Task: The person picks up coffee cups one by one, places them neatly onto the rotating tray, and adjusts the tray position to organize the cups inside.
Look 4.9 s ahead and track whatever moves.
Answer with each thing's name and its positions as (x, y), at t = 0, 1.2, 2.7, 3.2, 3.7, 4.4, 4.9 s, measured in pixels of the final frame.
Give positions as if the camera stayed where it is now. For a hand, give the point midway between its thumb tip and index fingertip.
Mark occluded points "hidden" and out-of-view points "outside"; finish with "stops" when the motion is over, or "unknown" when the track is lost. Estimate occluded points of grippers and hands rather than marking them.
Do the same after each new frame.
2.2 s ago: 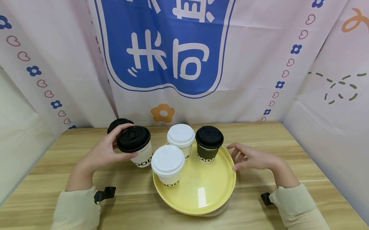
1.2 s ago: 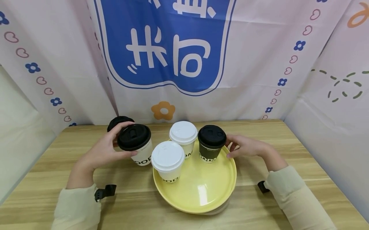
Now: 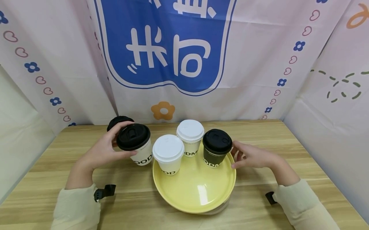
white cup with black lid: (137, 144) (136, 144) (135, 143) (139, 145) (150, 151) (163, 165) (164, 169)
dark olive cup with black lid: (216, 148) (217, 149) (221, 156) stops
white cup with white lid: (169, 155) (169, 153) (173, 146) (174, 145) (176, 142) stops
white cup with white lid: (190, 137) (191, 137) (200, 138) stops
left hand: (131, 137) (130, 137) (129, 136) (132, 138) (144, 145) (158, 158) (159, 162)
right hand: (224, 159) (219, 144) (227, 160) stops

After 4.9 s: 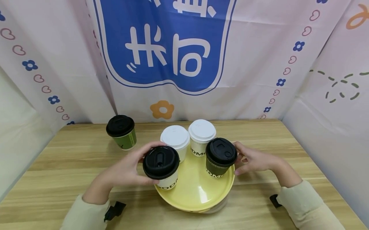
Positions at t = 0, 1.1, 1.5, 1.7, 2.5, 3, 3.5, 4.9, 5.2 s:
white cup with black lid: (163, 168) (170, 173) stops
light green cup with black lid: (122, 132) (122, 132) (122, 132) (122, 132) (122, 132) (123, 132) (123, 132) (127, 137) (132, 139)
left hand: (159, 162) (164, 166) (148, 162) (132, 152) (108, 120) (112, 122) (115, 124) (122, 130) (126, 132)

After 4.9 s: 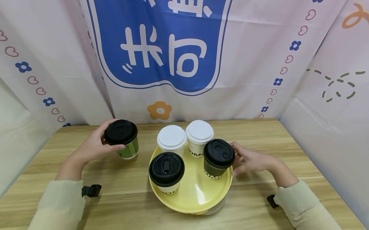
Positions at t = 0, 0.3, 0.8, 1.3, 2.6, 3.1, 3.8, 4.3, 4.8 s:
white cup with black lid: (167, 174) (167, 174) (165, 171) (165, 170) (164, 166) (164, 162) (164, 158) stops
light green cup with black lid: (123, 139) (128, 141) (130, 142) (131, 142) (130, 145) (128, 145) stops
dark olive cup with black lid: (218, 158) (218, 158) (218, 161) (218, 161) (218, 166) (217, 169) (215, 173) stops
white cup with white lid: (172, 142) (172, 142) (174, 141) (174, 141) (178, 139) (182, 138) (186, 137) stops
white cup with white lid: (199, 138) (199, 138) (201, 139) (201, 138) (206, 139) (210, 141) (213, 144) stops
left hand: (118, 132) (123, 134) (125, 135) (125, 136) (124, 139) stops
right hand: (223, 161) (223, 162) (225, 163) (220, 141) (218, 151) (222, 157) (225, 162) (223, 155) (218, 152)

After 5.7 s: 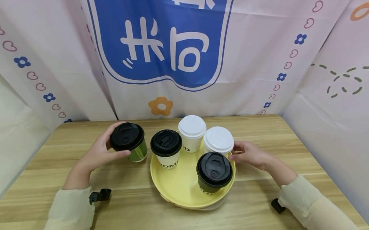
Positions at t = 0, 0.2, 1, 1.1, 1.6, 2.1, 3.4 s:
white cup with black lid: (167, 149) (167, 149) (170, 144) stops
light green cup with black lid: (130, 142) (130, 142) (127, 141) (126, 141) (127, 139) (141, 150) (165, 168)
dark olive cup with black lid: (213, 173) (212, 174) (207, 177) stops
white cup with white lid: (218, 144) (219, 145) (220, 149) stops
left hand: (123, 137) (123, 137) (119, 137) (119, 136) (120, 134) (134, 144) (160, 163)
right hand: (222, 154) (222, 155) (225, 164) stops

